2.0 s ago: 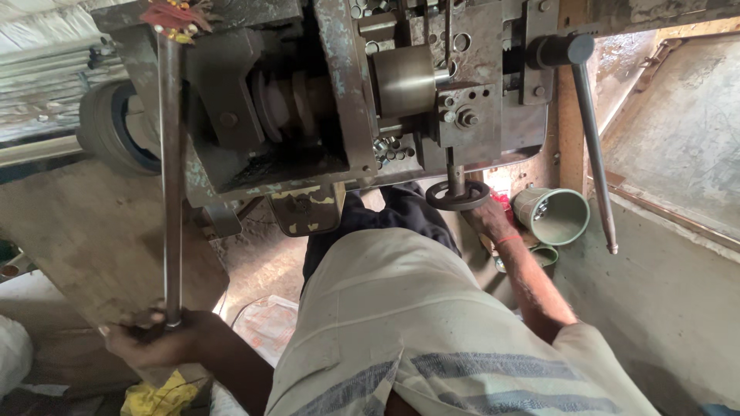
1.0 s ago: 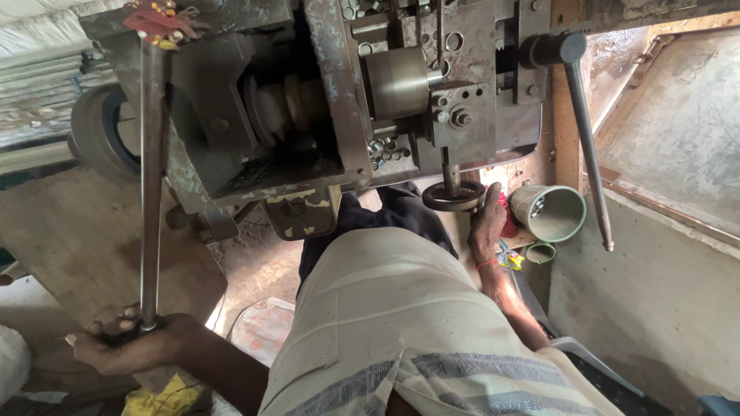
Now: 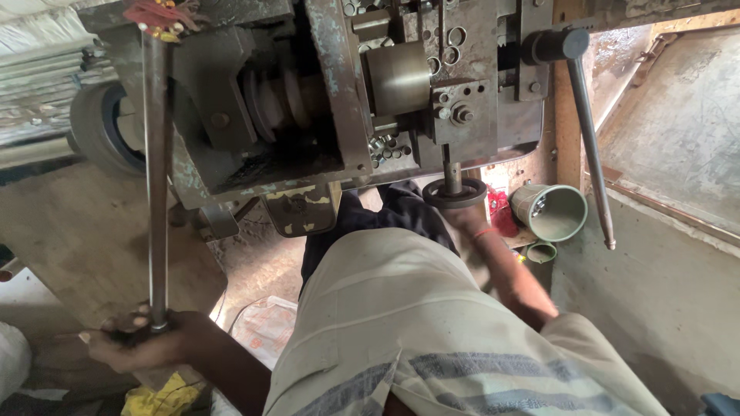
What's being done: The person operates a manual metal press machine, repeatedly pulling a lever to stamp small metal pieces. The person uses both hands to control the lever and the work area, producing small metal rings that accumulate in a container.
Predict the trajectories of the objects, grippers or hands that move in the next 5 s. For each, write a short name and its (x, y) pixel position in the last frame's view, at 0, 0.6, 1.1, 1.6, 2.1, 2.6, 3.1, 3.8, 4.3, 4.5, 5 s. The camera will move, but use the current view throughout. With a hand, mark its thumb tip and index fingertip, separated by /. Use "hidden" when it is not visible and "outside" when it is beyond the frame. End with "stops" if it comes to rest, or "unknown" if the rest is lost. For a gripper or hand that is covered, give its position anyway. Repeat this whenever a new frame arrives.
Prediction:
left hand: (136, 311)/(94, 338) (116, 323)/(81, 330) (112, 323)/(76, 328) (116, 322)/(79, 329) (137, 310)/(97, 334) (87, 349)/(80, 325) (91, 344)/(72, 326) (80, 344)/(94, 325) (140, 317)/(100, 337) (110, 333)/(105, 326) (87, 347)/(93, 323)
right hand: (433, 202)/(426, 198) (461, 195)/(460, 184) (498, 183)/(472, 185) (426, 213)/(433, 213) (436, 204)/(433, 201) (462, 211)/(456, 200) (491, 192)/(468, 195) (421, 200)/(419, 192) (441, 202)/(434, 195) (441, 200)/(439, 193) (433, 211)/(432, 207)

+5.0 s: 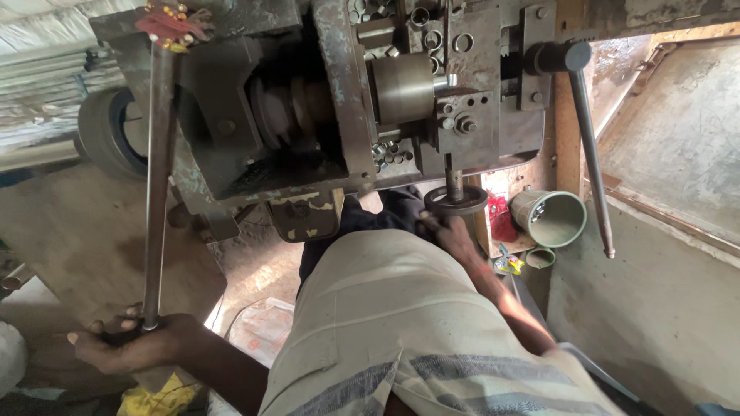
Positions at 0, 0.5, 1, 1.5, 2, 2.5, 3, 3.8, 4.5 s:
left hand: (82, 348)/(89, 324) (91, 346)/(75, 331) (122, 317)/(84, 333) (127, 316)/(112, 319) (125, 316)/(89, 339) (125, 312)/(82, 335) (121, 313)/(80, 331) (138, 313)/(92, 339) (123, 311)/(79, 336)
right hand: (431, 213)/(430, 208) (501, 187)/(471, 194) (426, 197)/(428, 189) (445, 199)/(439, 193) (467, 203)/(466, 197) (500, 187)/(471, 190) (458, 201)/(450, 212) (446, 200)/(432, 196) (476, 197)/(461, 192)

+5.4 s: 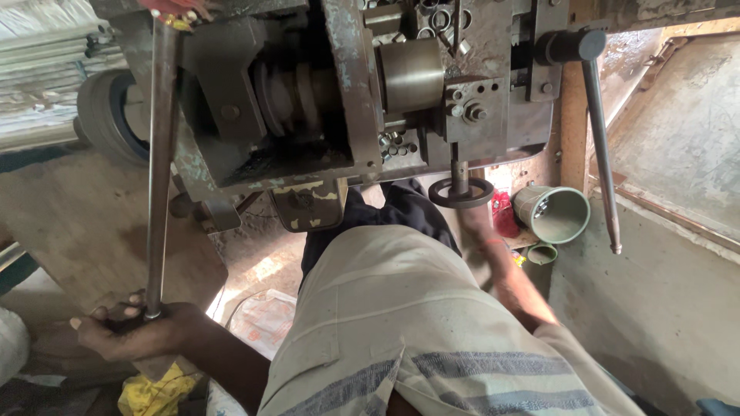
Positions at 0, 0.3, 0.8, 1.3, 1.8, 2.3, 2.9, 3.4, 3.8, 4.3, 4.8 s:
left hand: (120, 299)/(76, 320) (132, 299)/(88, 321) (119, 301)/(82, 319) (117, 300)/(77, 322) (113, 303)/(74, 320) (114, 312)/(81, 318) (117, 305)/(76, 316) (96, 329)/(69, 314) (106, 326)/(78, 312) (119, 303)/(84, 319) (134, 304)/(98, 325)
right hand: (451, 192)/(449, 195) (429, 213)/(433, 208) (462, 208)/(467, 192) (492, 190)/(470, 186) (510, 180)/(478, 193) (480, 199)/(478, 196) (437, 206)/(436, 200) (459, 191)/(450, 204) (511, 179)/(479, 183) (425, 195)/(422, 180) (449, 196)/(437, 190)

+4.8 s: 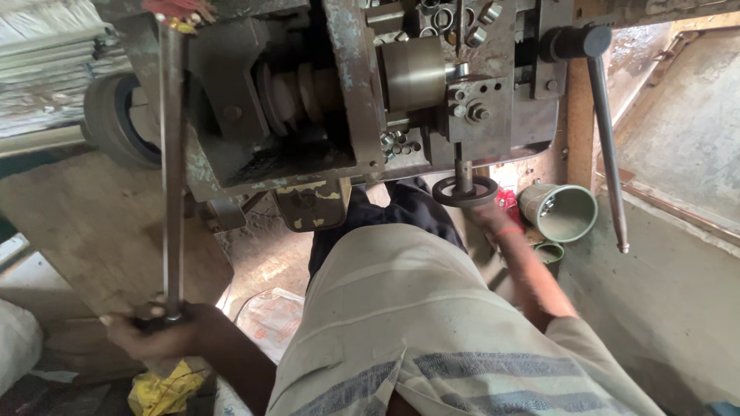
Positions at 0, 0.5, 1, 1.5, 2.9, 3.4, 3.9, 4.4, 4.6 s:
left hand: (143, 304)/(108, 325) (133, 304)/(98, 322) (122, 313)/(93, 312) (99, 330)/(107, 308) (130, 308)/(97, 314) (105, 335)/(97, 316) (92, 335)/(102, 311) (146, 305)/(114, 321) (129, 307)/(92, 321)
right hand: (455, 197)/(443, 191) (481, 197)/(475, 189) (512, 183)/(482, 182) (491, 188)/(476, 214) (445, 206)/(444, 201) (516, 177)/(486, 185) (468, 191)/(465, 189) (469, 198)/(456, 187) (448, 207)/(448, 201)

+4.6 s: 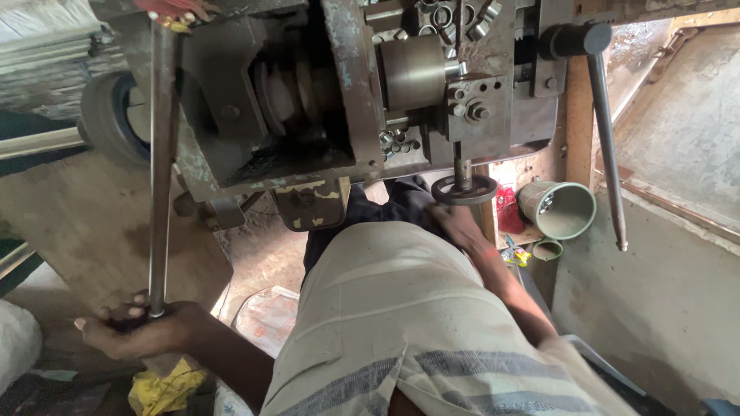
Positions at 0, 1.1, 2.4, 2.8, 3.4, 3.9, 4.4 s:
left hand: (122, 306)/(84, 321) (130, 302)/(90, 324) (121, 314)/(94, 311) (88, 332)/(107, 314) (130, 300)/(92, 317) (137, 298)/(95, 323) (102, 331)/(87, 314)
right hand: (444, 205)/(444, 200) (506, 179)/(481, 197) (477, 199)/(473, 188) (503, 187)/(478, 185) (463, 196)/(456, 207) (440, 208)/(436, 210) (461, 216)/(459, 200)

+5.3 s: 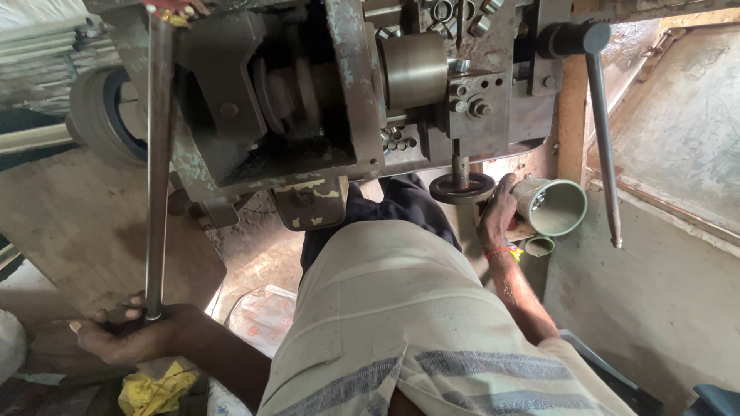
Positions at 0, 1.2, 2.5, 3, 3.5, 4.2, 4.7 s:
left hand: (127, 305)/(91, 326) (78, 331)/(110, 312) (119, 304)/(83, 314) (132, 298)/(102, 323) (126, 298)/(78, 323) (110, 308)/(74, 316) (122, 299)/(79, 321)
right hand: (513, 173)/(483, 192) (433, 203)/(434, 199) (429, 189)/(433, 189) (445, 191)/(443, 181) (472, 197)/(469, 188) (510, 172)/(484, 198) (460, 187)/(453, 185)

